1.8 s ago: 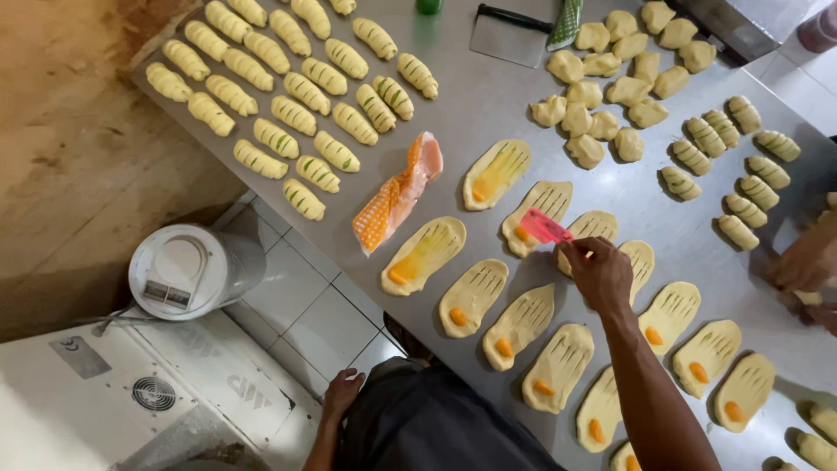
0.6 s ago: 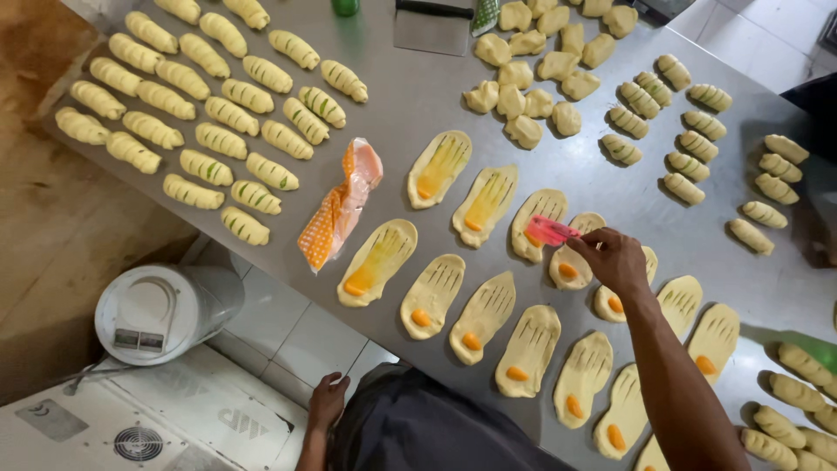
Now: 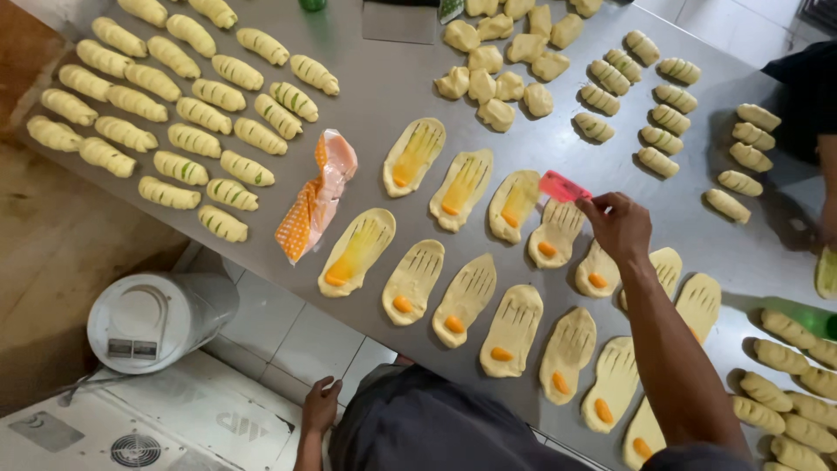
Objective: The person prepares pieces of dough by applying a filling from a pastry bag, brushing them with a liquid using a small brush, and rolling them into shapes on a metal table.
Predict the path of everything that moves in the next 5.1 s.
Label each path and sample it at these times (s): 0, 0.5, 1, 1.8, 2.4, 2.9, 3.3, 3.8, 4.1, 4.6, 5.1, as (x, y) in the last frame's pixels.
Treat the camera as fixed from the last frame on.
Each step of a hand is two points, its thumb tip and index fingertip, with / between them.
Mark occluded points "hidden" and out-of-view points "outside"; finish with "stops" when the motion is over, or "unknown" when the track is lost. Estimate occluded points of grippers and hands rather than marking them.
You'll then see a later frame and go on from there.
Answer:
pink plastic spatula: (566, 188) (568, 241) (616, 216) (637, 247) (681, 308) (694, 267) (728, 330) (726, 308) (762, 303) (678, 452) (699, 413)
left hand: (339, 379)/(334, 378) (376, 416)/(367, 414) (391, 445)/(382, 446) (422, 457)/(416, 456) (424, 453)/(419, 455) (429, 446)/(427, 444) (432, 444)/(425, 444) (436, 434)/(423, 434) (442, 435)/(429, 431) (445, 425)/(437, 425) (440, 425)/(431, 426)
right hand: (579, 200)/(590, 207) (588, 246)/(593, 248) (628, 225)/(638, 230) (655, 253)/(662, 260) (704, 319)/(708, 324) (713, 274)/(717, 281) (751, 344)/(756, 348) (748, 317)/(752, 323) (774, 316)/(784, 321) (702, 468)/(708, 468) (717, 426)/(728, 429)

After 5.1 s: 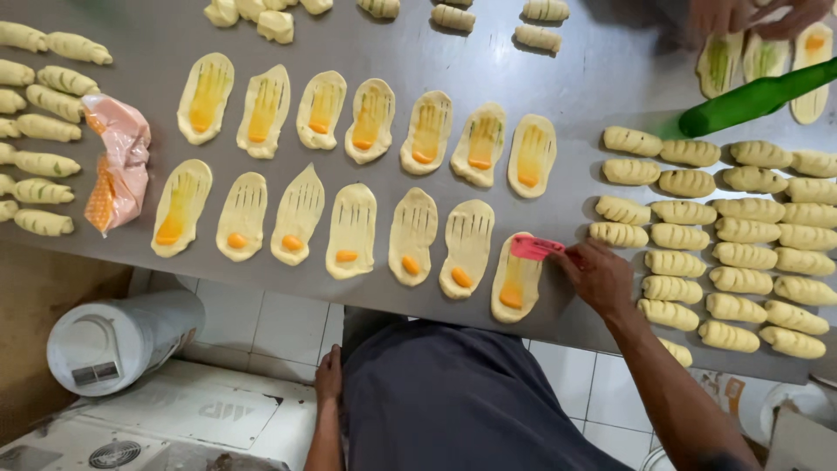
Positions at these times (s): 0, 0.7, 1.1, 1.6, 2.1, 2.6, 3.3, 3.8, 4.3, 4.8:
pink plastic spatula: (539, 249) (533, 301) (542, 266) (521, 255) (472, 274) (477, 222) (411, 264) (424, 203) (342, 253) (341, 222)
left hand: (335, 344)/(341, 350) (328, 349)/(337, 352) (327, 346)/(335, 350) (321, 356)/(332, 359) (320, 359)/(334, 364) (318, 362)/(330, 363) (319, 369)/(334, 372) (319, 370)/(333, 373) (310, 376)/(322, 375) (295, 369)/(307, 379)
right hand: (553, 254)/(570, 254) (552, 310)/(566, 310) (557, 275)/(572, 275) (539, 259)/(555, 261) (490, 282)/(505, 279) (492, 227)/(509, 228) (427, 271)/(447, 267) (440, 205)/(459, 208) (361, 256)/(382, 253) (361, 226)/(381, 222)

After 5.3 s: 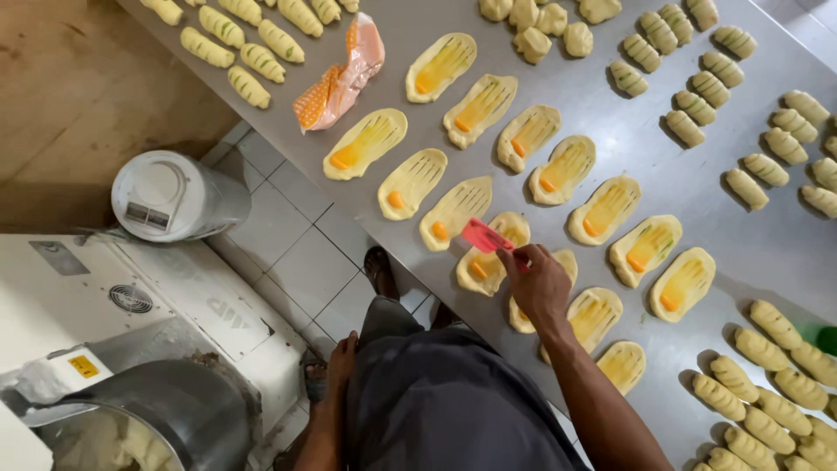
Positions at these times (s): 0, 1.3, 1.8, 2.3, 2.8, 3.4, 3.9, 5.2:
pink plastic spatula: (489, 239) (424, 203) (434, 178) (464, 164) (486, 89) (425, 30) stops
slit dough piece with orange filling: (681, 284) (681, 284) (681, 284) (681, 284) (681, 284) (681, 284) (681, 284) (709, 278)
left hand: (359, 327)/(354, 337) (345, 297)/(342, 306) (318, 281)/(319, 292) (262, 189)/(262, 185) (319, 107)/(294, 83) (321, 98)/(291, 67) (604, 268)/(613, 249) (704, 296)/(708, 289)
right hand: (494, 250)/(513, 259) (422, 207)/(441, 216) (429, 179)/(447, 184) (456, 157)/(475, 167) (482, 91)/(482, 89) (436, 88)/(440, 61) (682, 338)/(699, 333) (713, 304)/(714, 301)

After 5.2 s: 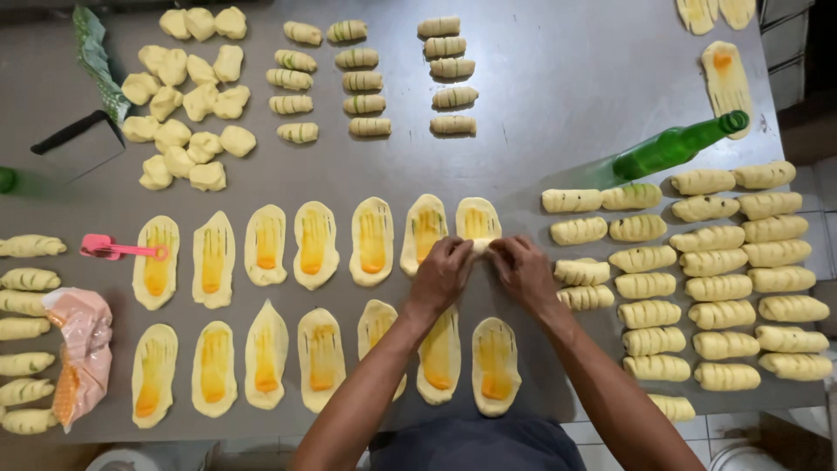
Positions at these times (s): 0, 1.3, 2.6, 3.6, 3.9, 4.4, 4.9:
slit dough piece with orange filling: (479, 226) (478, 205) (489, 239) stops
slit dough piece with orange filling: (494, 366) (494, 366) (494, 366) (495, 358) (494, 354) (494, 346) (493, 341)
left hand: (476, 255)/(476, 245) (462, 201)/(464, 193) (481, 267)/(481, 228) (499, 418)/(494, 395) (478, 377)/(488, 368) (479, 365)/(486, 359) (483, 351)/(487, 334)
right hand: (490, 252)/(491, 247) (492, 195)/(498, 186) (510, 268)/(500, 232) (505, 413)/(504, 393) (518, 374)/(514, 367) (513, 360)/(519, 349) (504, 354)/(508, 336)

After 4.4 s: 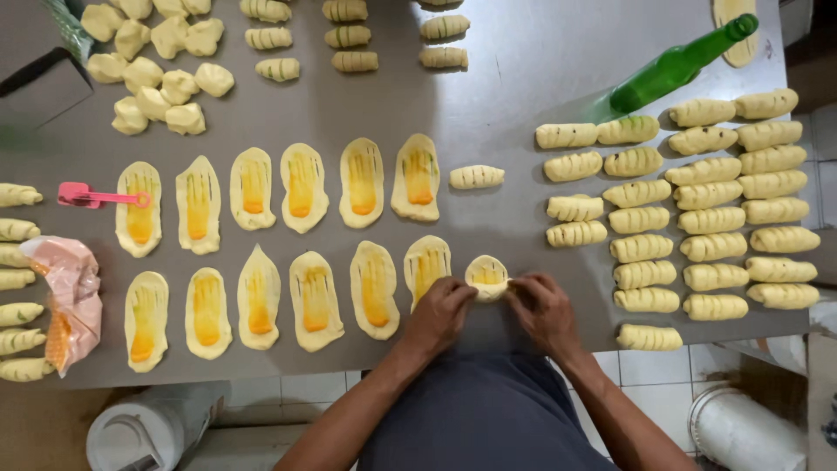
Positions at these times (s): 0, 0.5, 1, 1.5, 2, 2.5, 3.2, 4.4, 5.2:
slit dough piece with orange filling: (487, 279) (485, 272) (486, 258) (485, 247) (482, 243) (487, 222) stops
slit dough piece with orange filling: (416, 177) (416, 177) (416, 177) (416, 177) (416, 177) (416, 177) (404, 170) (411, 151) (412, 137)
left hand: (472, 298)/(478, 292) (475, 284)/(479, 268) (477, 268)/(477, 255) (473, 257)/(475, 246) (455, 246)/(460, 232) (472, 235)/(479, 211) (406, 208)/(400, 205) (403, 166)/(400, 152) (409, 157)/(401, 134)
right hand: (506, 293)/(511, 282) (496, 287)/(501, 269) (499, 270)/(498, 253) (499, 255)/(497, 240) (514, 243)/(512, 226) (499, 227)/(491, 206) (426, 209)/(433, 208) (436, 162)/(431, 151) (427, 151)/(421, 132)

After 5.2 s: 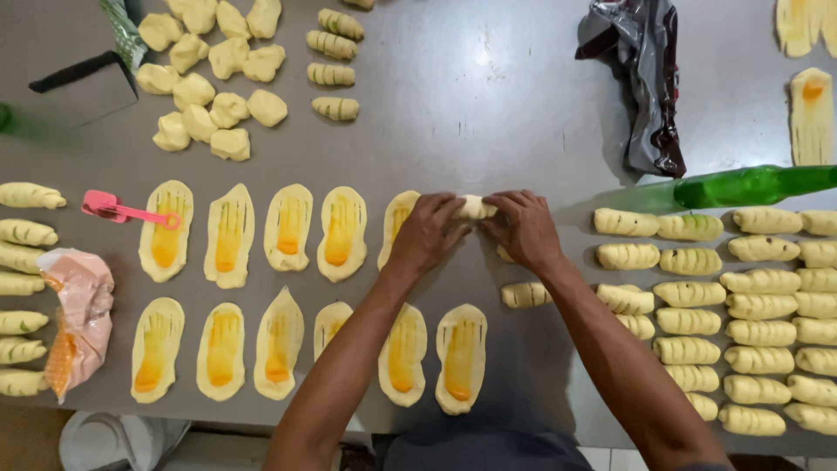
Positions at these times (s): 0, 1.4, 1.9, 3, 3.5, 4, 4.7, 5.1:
slit dough piece with orange filling: (473, 207) (457, 248) stops
slit dough piece with orange filling: (460, 358) (460, 361) (461, 360) (466, 333) (464, 320) (462, 309) stops
left hand: (468, 229)/(463, 203) (448, 412)/(453, 395) (454, 406)/(457, 393) (449, 336)/(454, 324) (445, 324)/(451, 314) (456, 336)/(455, 308) (389, 410)/(397, 375) (378, 383)/(379, 378)
right hand: (486, 222)/(483, 202) (461, 422)/(468, 406) (474, 403)/(471, 394) (492, 331)/(487, 324) (488, 317)/(479, 312) (481, 327)/(473, 302) (411, 427)/(420, 397) (403, 391)/(409, 390)

